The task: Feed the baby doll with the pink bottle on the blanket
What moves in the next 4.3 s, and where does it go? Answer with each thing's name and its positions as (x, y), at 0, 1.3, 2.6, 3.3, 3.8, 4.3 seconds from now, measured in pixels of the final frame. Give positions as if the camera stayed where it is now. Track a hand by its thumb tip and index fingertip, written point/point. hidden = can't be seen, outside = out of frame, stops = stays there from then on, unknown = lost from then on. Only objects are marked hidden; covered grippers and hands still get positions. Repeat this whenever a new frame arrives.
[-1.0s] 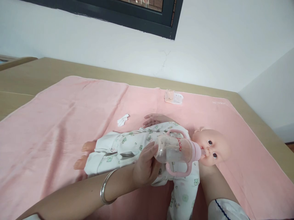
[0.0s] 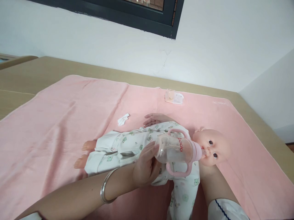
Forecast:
right hand: (187, 152)/(179, 151) (192, 142)/(179, 128) (196, 150)/(181, 140) (196, 148)/(180, 141) (183, 141)/(174, 140) (198, 150)/(186, 146)

